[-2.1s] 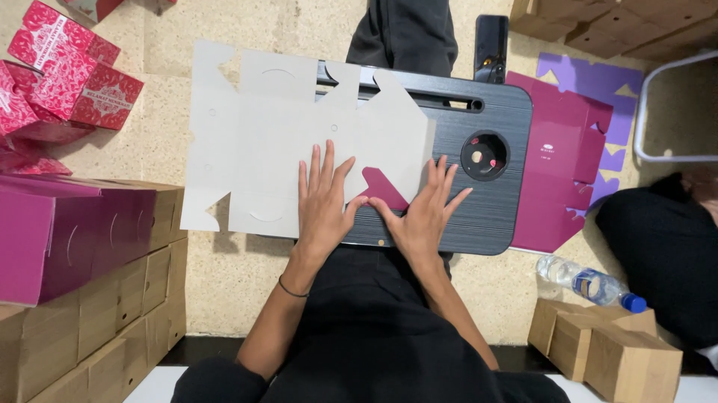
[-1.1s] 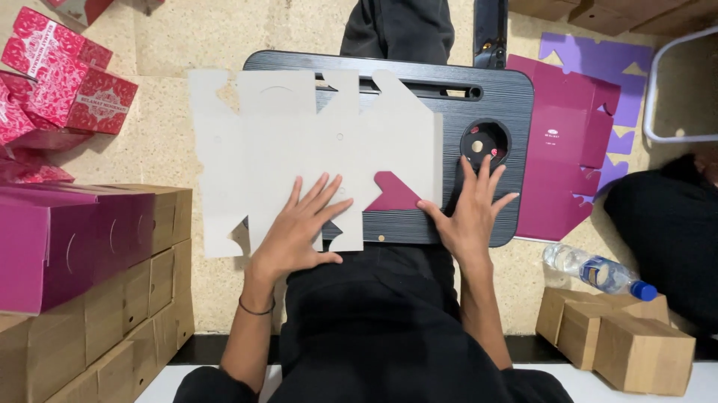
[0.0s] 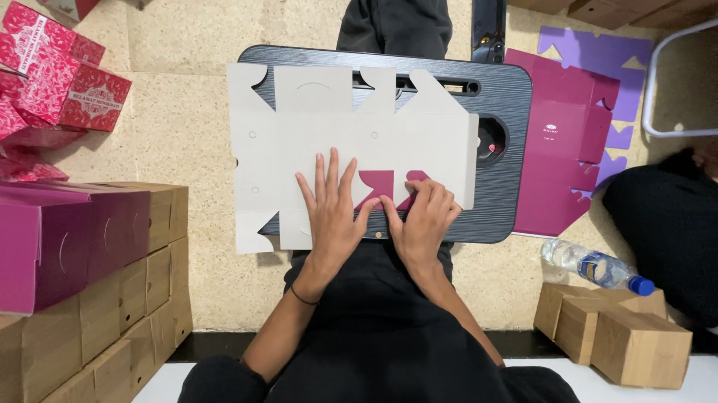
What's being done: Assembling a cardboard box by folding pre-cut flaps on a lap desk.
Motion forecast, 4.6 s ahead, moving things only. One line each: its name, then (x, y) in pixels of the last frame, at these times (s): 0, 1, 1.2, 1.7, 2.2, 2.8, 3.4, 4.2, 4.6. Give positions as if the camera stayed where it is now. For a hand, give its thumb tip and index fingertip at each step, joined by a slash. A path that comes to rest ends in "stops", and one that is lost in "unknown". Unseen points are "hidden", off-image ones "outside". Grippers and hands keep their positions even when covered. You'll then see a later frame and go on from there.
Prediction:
magenta and white die-cut cardboard box blank: (353, 157) (443, 154) (447, 156) (442, 153) (449, 151) (449, 149) (453, 151) (463, 152) (463, 153)
left hand: (379, 199)/(355, 161) (443, 238)/(442, 182) (417, 267)/(441, 189) (399, 232)/(407, 208) (407, 200)/(394, 156) (401, 186)/(395, 149) (367, 235)/(378, 193) (367, 206)/(362, 192) (365, 197)/(344, 156)
right hand: (382, 197)/(410, 188) (471, 197)/(483, 194) (471, 198)/(469, 195) (459, 213)/(454, 197) (414, 198)/(457, 191) (410, 196)/(457, 186) (444, 200)/(457, 198) (405, 190)/(412, 186) (371, 197)/(404, 184)

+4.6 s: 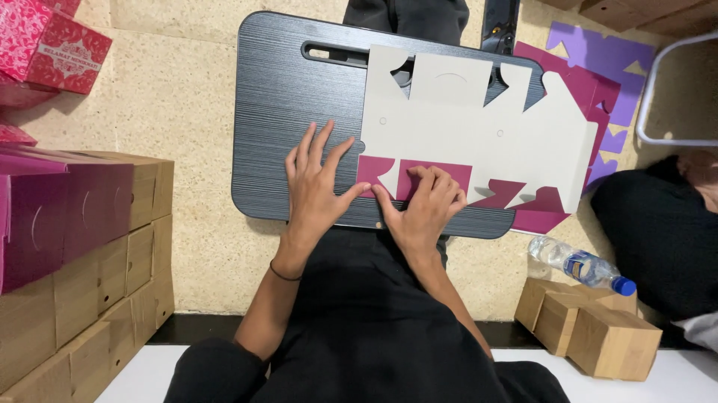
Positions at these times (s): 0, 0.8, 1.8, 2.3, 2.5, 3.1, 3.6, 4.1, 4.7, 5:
magenta and white die-cut cardboard box blank: (478, 146) (481, 147) (366, 143) (333, 126) (371, 110) (340, 116) (330, 165) (311, 177) (310, 150) (308, 145)
left hand: (371, 185)/(353, 140) (373, 188)/(358, 145) (236, 136)/(209, 126) (291, 138)/(244, 113) (357, 123)/(326, 77) (294, 196)/(237, 152) (204, 125)/(223, 107) (324, 188)/(304, 136) (336, 151)/(312, 108) (359, 181)/(360, 145)
right hand: (377, 185)/(413, 173) (391, 187)/(411, 179) (551, 200)/(552, 198) (429, 194)/(452, 162) (396, 204)/(434, 166) (348, 280)/(358, 229) (448, 198)/(455, 174) (423, 228)/(400, 200) (419, 212)/(405, 199) (413, 193)/(415, 193)

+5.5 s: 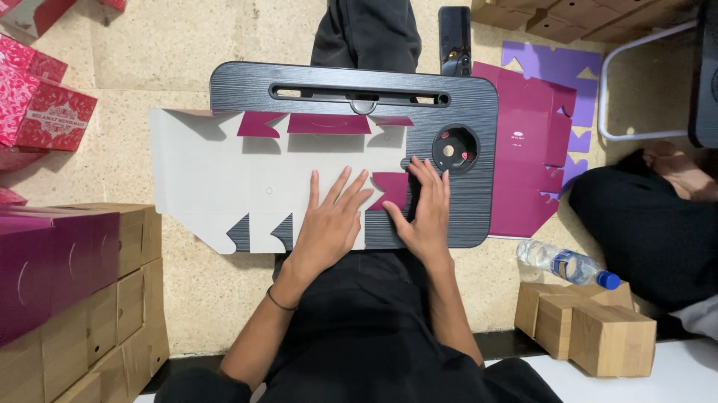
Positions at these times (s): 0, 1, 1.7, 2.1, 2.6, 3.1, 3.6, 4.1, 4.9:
left hand: (357, 213)/(381, 193) (372, 208)/(384, 189) (375, 199)/(376, 173) (377, 199)/(375, 170) (377, 199)/(375, 170) (381, 198)/(380, 170) (362, 266)/(364, 194) (331, 242)/(338, 218) (327, 193)/(314, 165)
right hand: (380, 202)/(407, 168) (384, 197)/(404, 179) (374, 209)/(398, 166) (373, 209)/(408, 157) (384, 213)/(437, 151) (397, 211)/(438, 151) (398, 208)/(433, 150) (404, 205)/(394, 193) (376, 203)/(374, 195)

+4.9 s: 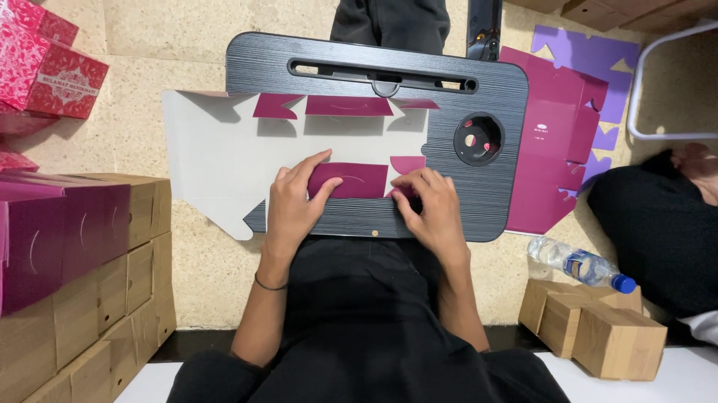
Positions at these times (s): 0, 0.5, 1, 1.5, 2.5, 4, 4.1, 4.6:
magenta and white die-cut cardboard box blank: (296, 157) (296, 157) (296, 157) (307, 156) (351, 163) stops
left hand: (343, 180)/(332, 150) (343, 178)/(333, 150) (343, 178)/(333, 152) (351, 180)/(342, 154) (387, 187)/(377, 160) (373, 200)/(379, 176) (379, 201)/(379, 174) (387, 198)/(380, 172)
right hand: (393, 192)/(391, 184) (391, 190)/(392, 184) (391, 191)/(392, 184) (393, 195)/(398, 188) (414, 204)/(434, 179) (403, 207)/(429, 180) (403, 207)/(429, 180) (398, 208)/(433, 175)

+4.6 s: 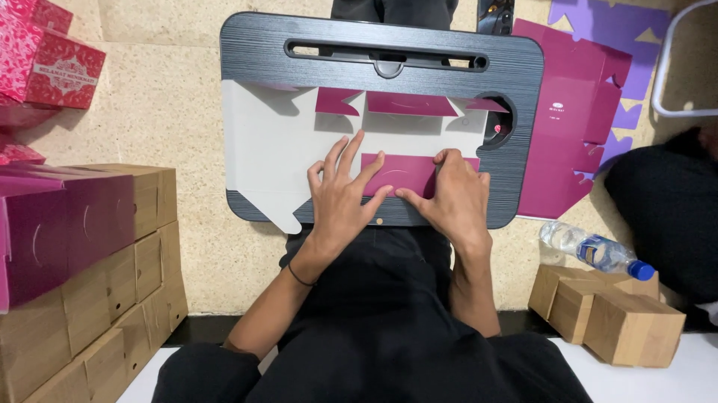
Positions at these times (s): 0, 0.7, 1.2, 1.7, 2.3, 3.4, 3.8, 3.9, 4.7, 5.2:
magenta and white die-cut cardboard box blank: (353, 150) (352, 151) (353, 149) (397, 153) (407, 155) (410, 155) (411, 155) (412, 153) (424, 148) (421, 138)
left hand: (390, 186)/(383, 159) (387, 186)/(383, 158) (317, 197)/(343, 185) (351, 238)/(377, 196) (380, 192)/(373, 177) (360, 187)/(367, 174) (320, 239)/(349, 203) (325, 236)/(352, 201) (352, 184)/(325, 148) (347, 170)/(291, 130)
right hand: (402, 196)/(438, 161) (402, 198)/(432, 168) (419, 198)/(427, 179) (401, 200)/(393, 184) (404, 198)/(412, 189) (404, 200)/(409, 190) (401, 204)/(395, 200) (400, 203)/(396, 199) (374, 193)/(394, 192) (363, 171)/(389, 175)

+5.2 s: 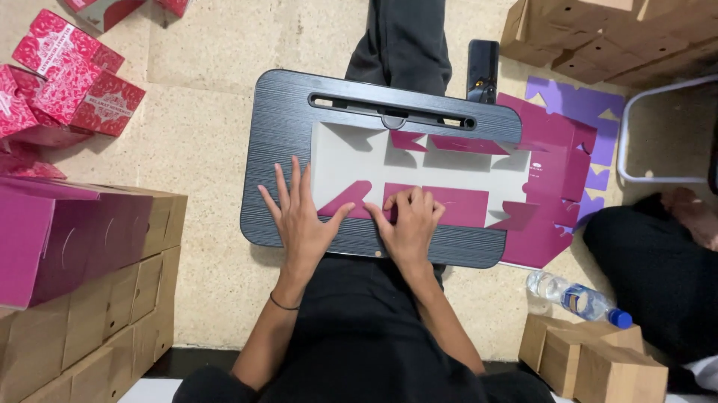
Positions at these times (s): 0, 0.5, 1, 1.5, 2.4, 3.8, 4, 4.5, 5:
magenta and white die-cut cardboard box blank: (420, 180) (421, 182) (424, 177) (426, 174) (430, 174) (430, 175) (432, 175) (424, 171) (359, 168)
left hand: (355, 203)/(310, 165) (348, 197)/(316, 161) (344, 193)/(318, 156) (342, 189)/(320, 155) (337, 185)/(331, 159) (323, 205)/(329, 127) (322, 208)/(328, 116) (345, 208)/(334, 190) (268, 182)/(255, 173)
right hand: (367, 206)/(390, 211) (357, 219)/(376, 212) (360, 211)/(376, 208) (358, 201)/(377, 200) (370, 208)/(372, 196) (370, 208)/(373, 199) (371, 208)/(374, 199) (364, 209)/(367, 198) (405, 234)/(413, 235)

